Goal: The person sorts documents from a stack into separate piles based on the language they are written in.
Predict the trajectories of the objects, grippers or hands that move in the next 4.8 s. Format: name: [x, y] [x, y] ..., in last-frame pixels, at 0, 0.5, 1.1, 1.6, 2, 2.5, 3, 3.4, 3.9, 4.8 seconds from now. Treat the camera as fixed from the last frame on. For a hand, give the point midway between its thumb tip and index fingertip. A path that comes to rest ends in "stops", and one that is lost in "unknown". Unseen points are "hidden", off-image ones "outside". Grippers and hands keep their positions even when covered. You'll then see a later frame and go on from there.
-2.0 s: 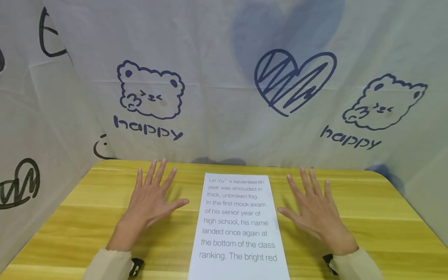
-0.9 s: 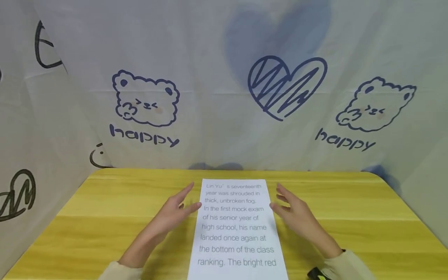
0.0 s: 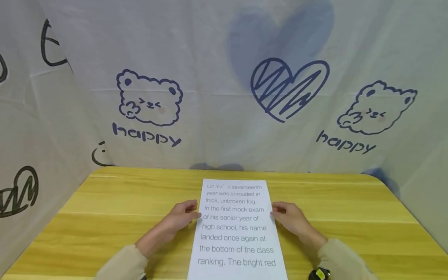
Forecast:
white sheet with English text: [236, 228] [236, 227] [235, 226] [235, 227] [235, 225] [235, 222] [239, 217] [238, 218] [236, 222] [217, 227]
left hand: [198, 204] [203, 207] [203, 204] [204, 204] [203, 200] [201, 198] [200, 194] [199, 196] [196, 197] [178, 202]
right hand: [268, 204] [266, 206] [265, 206] [264, 206] [266, 203] [267, 202] [276, 195] [276, 197] [275, 201] [255, 203]

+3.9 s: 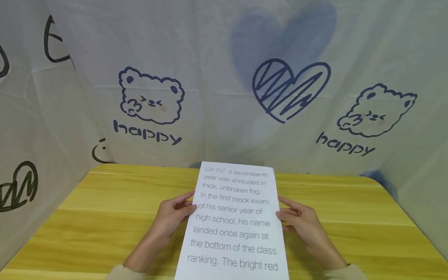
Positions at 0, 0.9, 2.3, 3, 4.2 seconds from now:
white sheet with English text: [235, 221] [216, 226] [169, 213] [147, 217] [139, 220]
left hand: [196, 196] [178, 200] [140, 194] [124, 195] [113, 197]
right hand: [274, 201] [254, 202] [211, 193] [193, 196] [179, 204]

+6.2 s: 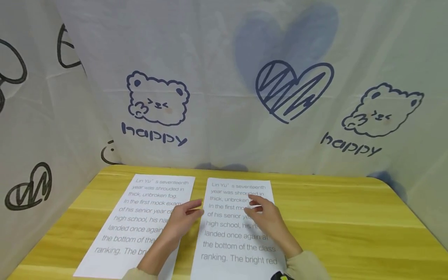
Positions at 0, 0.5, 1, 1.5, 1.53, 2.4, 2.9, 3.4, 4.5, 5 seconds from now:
white sheet with English text: [239, 226] [239, 226] [239, 225] [239, 225] [239, 225] [239, 225] [240, 224] [239, 220] [241, 215] [237, 213]
left hand: [202, 202] [207, 200] [207, 203] [210, 207] [210, 207] [208, 204] [209, 199] [206, 199] [204, 195] [199, 194]
right hand: [245, 200] [267, 196] [271, 203] [270, 206] [270, 206] [267, 205] [269, 201] [270, 202] [274, 194] [270, 192]

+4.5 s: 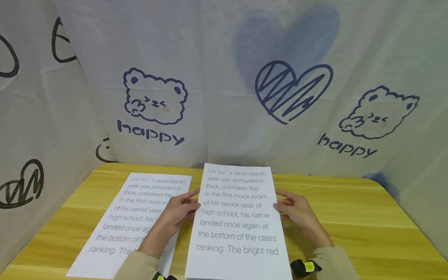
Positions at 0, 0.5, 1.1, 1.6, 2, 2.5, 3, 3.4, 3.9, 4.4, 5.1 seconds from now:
white sheet with English text: [238, 215] [233, 214] [214, 209] [201, 208] [187, 209] [172, 210] [157, 209] [152, 209] [142, 211] [143, 213] [142, 216]
left hand: [201, 195] [196, 193] [180, 190] [168, 188] [156, 190] [143, 190] [129, 188] [125, 188] [115, 190] stops
right hand: [271, 194] [267, 192] [249, 190] [238, 189] [226, 189] [213, 191] [201, 190] [195, 189] [187, 194] stops

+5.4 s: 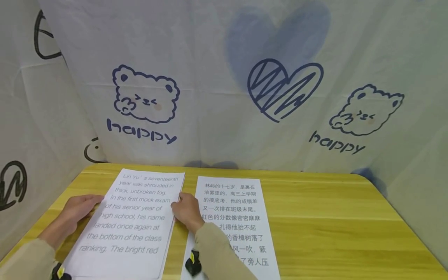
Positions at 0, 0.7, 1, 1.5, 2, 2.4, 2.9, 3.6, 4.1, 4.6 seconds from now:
left hand: [106, 194] [115, 190] [134, 193] [178, 203] [197, 197] [199, 195] [196, 198] [196, 201] [196, 199] [197, 197]
right hand: [178, 195] [180, 192] [189, 196] [227, 189] [245, 189] [252, 192] [258, 197] stops

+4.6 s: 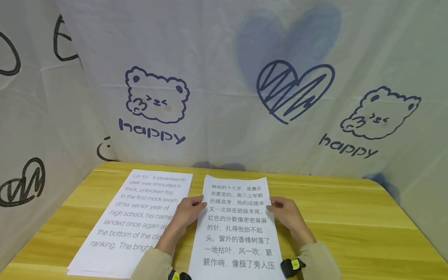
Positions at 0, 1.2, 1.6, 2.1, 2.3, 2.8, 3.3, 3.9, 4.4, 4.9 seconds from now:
white sheet with Chinese text: [237, 223] [240, 215] [238, 212] [236, 209] [235, 207] [239, 210] [270, 214] [303, 220] [316, 222] [320, 226]
left hand: [204, 197] [205, 192] [202, 189] [198, 185] [197, 183] [202, 186] [227, 190] [259, 193] [270, 197] [279, 201]
right hand: [265, 199] [271, 192] [270, 189] [268, 186] [268, 185] [275, 189] [294, 189] [318, 192] [332, 200] [336, 203]

